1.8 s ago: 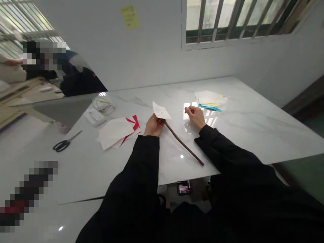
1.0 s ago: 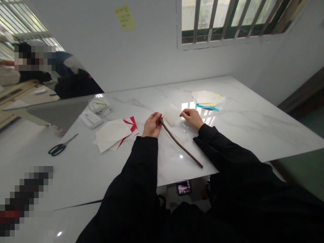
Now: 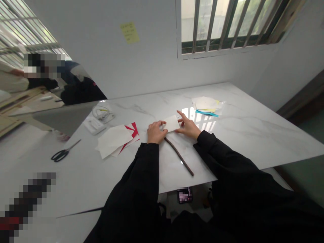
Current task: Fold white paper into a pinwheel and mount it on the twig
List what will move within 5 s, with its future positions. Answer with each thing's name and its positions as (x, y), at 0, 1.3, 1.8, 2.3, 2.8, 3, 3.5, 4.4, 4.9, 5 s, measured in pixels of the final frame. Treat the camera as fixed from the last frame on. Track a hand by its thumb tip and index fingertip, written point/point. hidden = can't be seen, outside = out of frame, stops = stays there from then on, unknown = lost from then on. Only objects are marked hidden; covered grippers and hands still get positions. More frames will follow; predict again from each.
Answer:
creased white paper sheet: (172, 124) (170, 120) (169, 120) (169, 120) (168, 119) (168, 117) (160, 116) (162, 115) (164, 115) (165, 115)
small pin: hidden (173, 120) (172, 121) (172, 121) (175, 119) (180, 116) (190, 110) (189, 120) hidden hidden
left hand: (165, 131)/(166, 124) (175, 122)/(172, 122) (173, 121)/(171, 124) (174, 121)/(171, 124) (170, 122)/(169, 124) (166, 121)/(165, 125) (159, 119)/(159, 123) (162, 118)/(161, 124) (166, 117)/(164, 120) (166, 116)/(165, 121)
right hand: (176, 131)/(177, 110) (174, 121)/(175, 118) (172, 122)/(172, 120) (173, 123)/(173, 121) (175, 120)/(175, 119) (181, 117)/(181, 117) (191, 110)/(191, 110) (191, 122)/(190, 123) (176, 117)/(177, 112) (173, 120)/(175, 112)

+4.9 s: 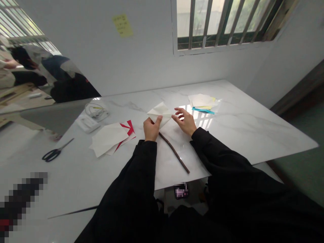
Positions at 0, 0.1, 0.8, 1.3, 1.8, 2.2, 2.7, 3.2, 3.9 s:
creased white paper sheet: (160, 113) (161, 113) (165, 115) stops
left hand: (162, 114)/(160, 118) (162, 114)/(161, 118) (162, 114)/(160, 114) (163, 120)/(150, 108) (162, 116)/(158, 111) (164, 117)/(154, 110) (165, 117)/(160, 112) stops
right hand: (172, 115)/(173, 109) (169, 118)/(171, 110) (173, 112)/(173, 115) (172, 120)/(172, 113) (172, 119)/(174, 108) (176, 112)/(175, 117) (174, 115)/(173, 119) (170, 116)/(175, 124) (170, 115)/(173, 126)

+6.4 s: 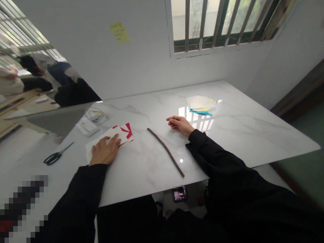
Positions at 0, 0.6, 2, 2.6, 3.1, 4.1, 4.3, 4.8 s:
white paper sheet: (200, 102) (200, 102) (199, 102) (195, 88) (164, 116) (162, 119) (165, 118) (168, 119)
left hand: (121, 142)/(117, 136) (127, 119)/(119, 109) (154, 120)/(156, 121) (161, 118)/(158, 114) (163, 120)/(158, 114) (157, 122)/(152, 111) (157, 121)/(155, 114) (160, 121)/(158, 115)
right hand: (168, 120)/(167, 121) (167, 123)/(165, 124) (200, 109)/(200, 109) (206, 90)/(202, 89) (174, 111)/(175, 115) (175, 115)/(175, 110) (176, 121)/(173, 111) (174, 121)/(175, 107)

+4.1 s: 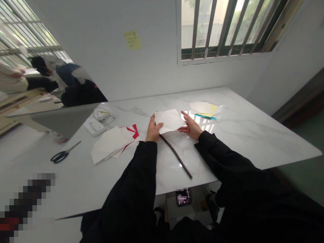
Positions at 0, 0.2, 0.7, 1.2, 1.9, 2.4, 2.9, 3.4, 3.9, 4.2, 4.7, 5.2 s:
left hand: (164, 123)/(159, 113) (164, 123)/(161, 116) (167, 122)/(165, 117) (170, 122)/(167, 116) (166, 116)/(171, 116) (172, 124)/(171, 120) (172, 123)/(171, 119) (169, 117)/(170, 116) (172, 121)/(172, 120) (172, 120)/(172, 120) (170, 119)/(171, 118) (174, 123)/(172, 122)
right hand: (182, 118)/(180, 112) (182, 123)/(179, 113) (181, 123)/(181, 110) (181, 122)/(178, 119) (177, 126)/(178, 124) (176, 125)/(178, 122) (176, 123)/(177, 124) (177, 122)/(178, 125) (176, 123)/(179, 125) stops

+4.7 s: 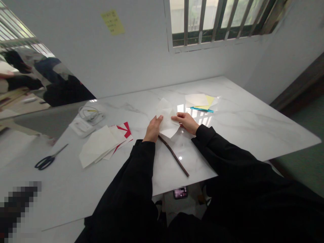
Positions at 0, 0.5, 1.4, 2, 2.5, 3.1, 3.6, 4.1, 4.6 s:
white paper sheet: (167, 119) (166, 119) (155, 115) (157, 115) (159, 115) (159, 114) (162, 112) stops
left hand: (163, 114)/(165, 113) (167, 118)/(166, 117) (160, 114)/(157, 114) (161, 115)/(159, 116) (164, 117)/(162, 117) (162, 113)/(161, 114) (163, 113)/(162, 113) (164, 113)/(163, 116) (167, 114)/(166, 117)
right hand: (170, 117)/(176, 120) (169, 118)/(175, 121) (170, 116)/(170, 111) (166, 125)/(166, 124) (167, 119)/(168, 121) (169, 119)/(168, 112) (170, 117)/(171, 110) (170, 117)/(172, 113) (170, 117)/(172, 113)

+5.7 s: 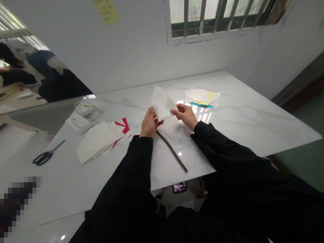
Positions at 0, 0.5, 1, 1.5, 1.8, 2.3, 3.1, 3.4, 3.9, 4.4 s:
white paper sheet: (163, 104) (163, 104) (163, 104) (163, 105) (166, 107) (166, 108) (168, 107) (168, 114) stops
left hand: (154, 104)/(158, 107) (163, 111)/(161, 110) (164, 112)/(163, 111) (165, 113)/(163, 112) (167, 114)/(165, 113) (167, 115)/(165, 113) (167, 111)/(163, 109) (168, 113)/(164, 109) (166, 114)/(162, 109) (165, 115)/(161, 111)
right hand: (170, 110)/(173, 110) (170, 111)/(172, 111) (169, 111)/(172, 114) (167, 113)/(170, 116) (168, 112)/(168, 113) (167, 115)/(168, 114) (165, 113)/(168, 116) (174, 104)/(177, 104) (174, 110)/(173, 104) (173, 111)/(171, 106)

